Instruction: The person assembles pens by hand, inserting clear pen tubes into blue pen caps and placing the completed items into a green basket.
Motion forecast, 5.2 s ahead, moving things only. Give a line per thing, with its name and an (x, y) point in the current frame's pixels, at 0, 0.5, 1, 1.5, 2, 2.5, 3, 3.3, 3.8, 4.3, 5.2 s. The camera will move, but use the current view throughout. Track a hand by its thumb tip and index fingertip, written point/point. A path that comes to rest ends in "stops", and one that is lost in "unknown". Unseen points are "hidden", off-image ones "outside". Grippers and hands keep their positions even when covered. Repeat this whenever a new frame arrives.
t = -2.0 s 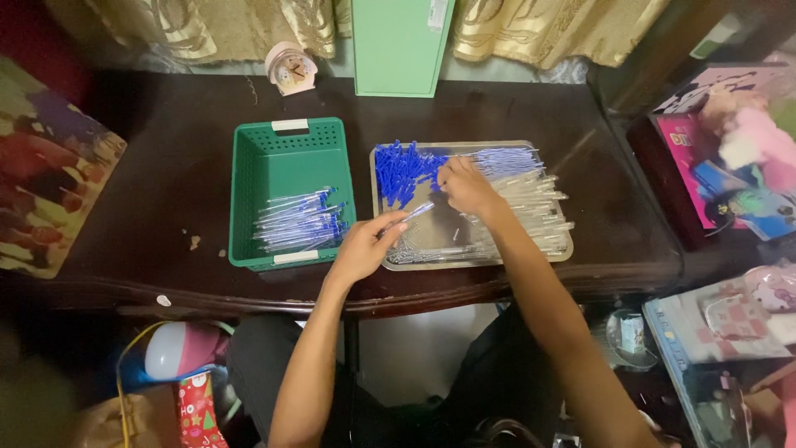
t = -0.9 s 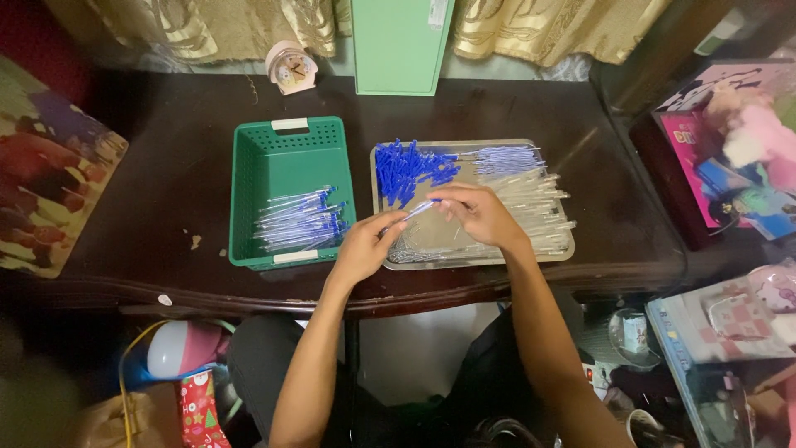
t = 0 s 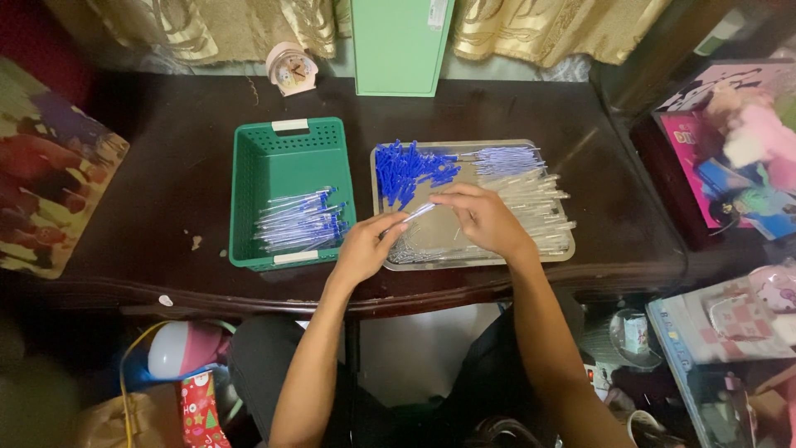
clear pen barrel: (407, 218) (407, 219) (407, 218) (407, 219) (406, 225) (401, 223) (399, 225) (396, 226) (308, 203) (307, 217) (306, 217)
blue pen cap: (438, 204) (439, 204) (438, 204) (440, 205) (431, 217) (423, 212) (420, 216) (419, 218) (329, 197) (329, 212) (330, 212)
left hand: (404, 227)/(411, 215) (404, 228)/(411, 218) (404, 229)/(411, 219) (404, 229)/(412, 219) (406, 232)/(416, 222) (404, 229)/(411, 218) (403, 230)/(412, 219) (406, 231)/(412, 217) (311, 209)/(315, 204) (306, 223)/(305, 221) (301, 220)/(302, 220)
right hand: (453, 202)/(429, 199) (454, 204)/(428, 202) (455, 203)/(429, 201) (455, 209)/(430, 203) (443, 215)/(426, 201) (438, 207)/(441, 197) (431, 212)/(434, 202) (431, 215)/(434, 204) (441, 210)/(440, 184) (447, 204)/(444, 187) (461, 193)/(462, 182)

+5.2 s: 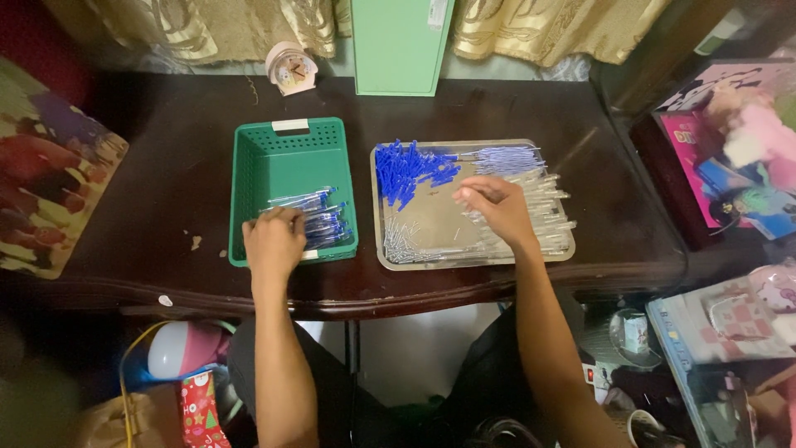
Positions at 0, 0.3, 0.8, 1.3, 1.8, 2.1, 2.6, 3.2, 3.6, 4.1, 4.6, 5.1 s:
clear pen barrel: hidden hidden hidden hidden hidden hidden hidden (405, 179) (365, 200) (368, 208) stops
left hand: (301, 219)/(302, 220) (333, 207)/(334, 207) (464, 192)/(472, 183) (489, 194)/(489, 185) (493, 194)/(493, 188) (492, 190)/(494, 185) (485, 198)/(492, 181) (409, 185)/(411, 177) (370, 204)/(368, 198) (372, 213)/(372, 209) stops
right hand: (462, 193)/(462, 181) (495, 177)/(498, 175) (521, 167)/(517, 170) (522, 169)/(520, 169) (526, 169)/(524, 168) (526, 171)/(523, 169) (527, 172)/(524, 172) (476, 204)/(475, 192) (422, 248)/(417, 234) (419, 255)/(419, 250) stops

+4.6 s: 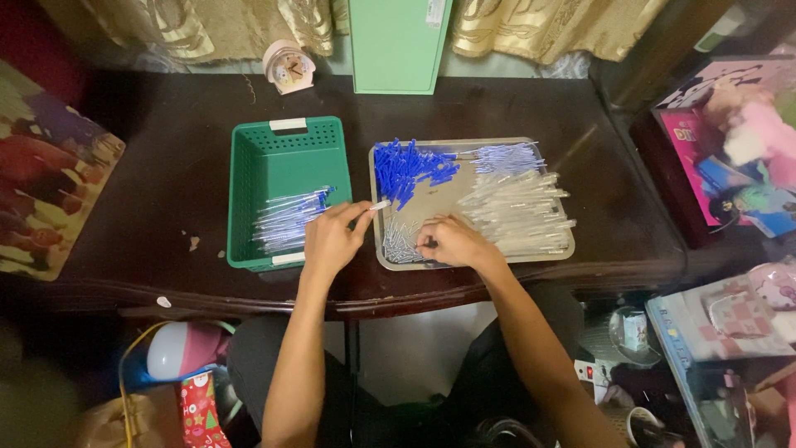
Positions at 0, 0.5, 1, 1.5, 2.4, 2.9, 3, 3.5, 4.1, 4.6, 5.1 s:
clear pen barrel: (368, 209) (369, 211) (370, 211) (371, 212) (397, 226) (398, 225) (398, 225) (394, 219) (387, 211) stops
small metal spring: hidden hidden hidden (416, 242) (420, 220) (419, 221) (419, 221) hidden hidden hidden hidden
left hand: (373, 214)/(373, 210) (374, 214)/(374, 211) (374, 215)/(375, 212) (376, 218)/(377, 213) (398, 228)/(402, 227) (398, 228)/(403, 228) (398, 228)/(403, 228) (396, 224)/(401, 218) (389, 214)/(391, 205) stops
right hand: (419, 254)/(422, 249) (421, 256)/(418, 250) (414, 256)/(415, 250) (414, 251)/(412, 245) (421, 222)/(415, 215) (424, 224)/(418, 214) (423, 224)/(416, 214) (415, 215)/(405, 198) (405, 218)/(404, 191) (474, 139)/(471, 132) (499, 154)/(500, 151)

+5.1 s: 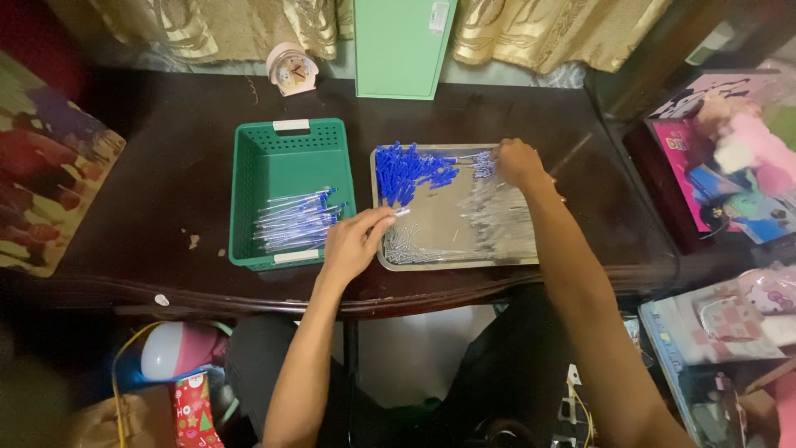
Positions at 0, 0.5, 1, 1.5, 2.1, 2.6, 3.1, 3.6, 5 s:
thin pen ink refill: hidden hidden (494, 153) (464, 167) (429, 207) (412, 212) (400, 215) hidden hidden
right hand: (497, 162)/(498, 158) (499, 162)/(499, 161) (510, 160)/(504, 156) (481, 175)/(461, 176) (454, 203)/(432, 205) (444, 212)/(420, 208) (406, 219)/(392, 192) (430, 191)/(430, 166) (439, 161)/(439, 156)

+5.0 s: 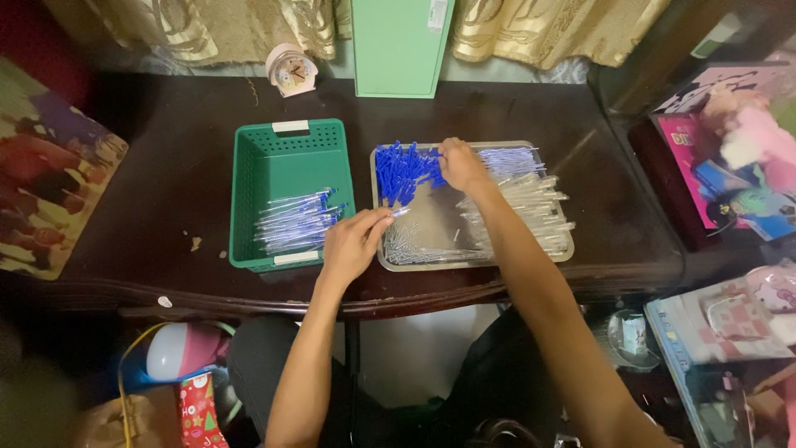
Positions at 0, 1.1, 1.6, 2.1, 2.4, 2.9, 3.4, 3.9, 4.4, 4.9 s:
clear pen barrel: (391, 217) (391, 217) (390, 216) (392, 217) (390, 218) (389, 222) (309, 204) (307, 221) hidden hidden
blue pen cap: (439, 156) (424, 201) (427, 202) (421, 209) (406, 215) (403, 219) (326, 198) (329, 217) hidden hidden
left hand: (391, 220)/(392, 216) (392, 219)/(394, 215) (392, 219)/(394, 214) (392, 221)/(394, 216) (393, 222)/(395, 218) (394, 226)/(396, 221) (309, 208)/(313, 206) (298, 232)/(306, 228) (480, 228)/(489, 219) (541, 227)/(545, 215)
right hand: (440, 160)/(440, 154) (416, 208)/(429, 193) (422, 209)/(432, 192) (417, 213)/(420, 193) (416, 215)/(410, 198) (413, 219)/(405, 203) (460, 193)/(460, 168) (497, 180)/(493, 170) (543, 170)/(541, 163) (576, 175)/(576, 170)

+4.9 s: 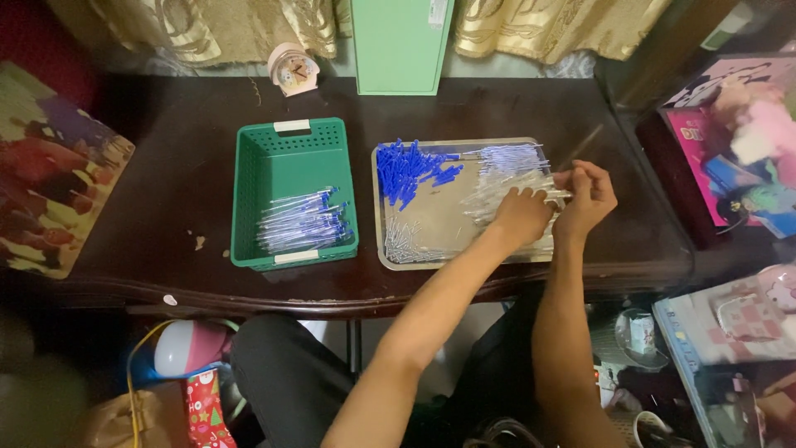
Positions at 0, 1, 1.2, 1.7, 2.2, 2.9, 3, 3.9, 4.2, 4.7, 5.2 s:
clear pen barrel: hidden hidden hidden hidden hidden (523, 263) (522, 263) (526, 243) (428, 195) (378, 209) (379, 210)
left hand: (544, 221)/(549, 209) (541, 224)/(542, 223) (539, 223)/(541, 221) (538, 231)/(538, 221) (525, 237)/(521, 230) (524, 238)/(522, 228) (530, 235)/(528, 223) (510, 255)/(525, 241) (423, 205)/(437, 191) (379, 216)/(380, 203) (382, 214)/(380, 212)
right hand: (579, 167)/(579, 162) (564, 168)/(561, 164) (566, 168)/(564, 164) (566, 168)/(563, 164) (567, 167)/(565, 164) (566, 168)/(563, 164) (565, 168)/(563, 164) (584, 170)/(581, 164) (496, 187)/(500, 181) (425, 254)/(422, 245) (419, 257)/(421, 252)

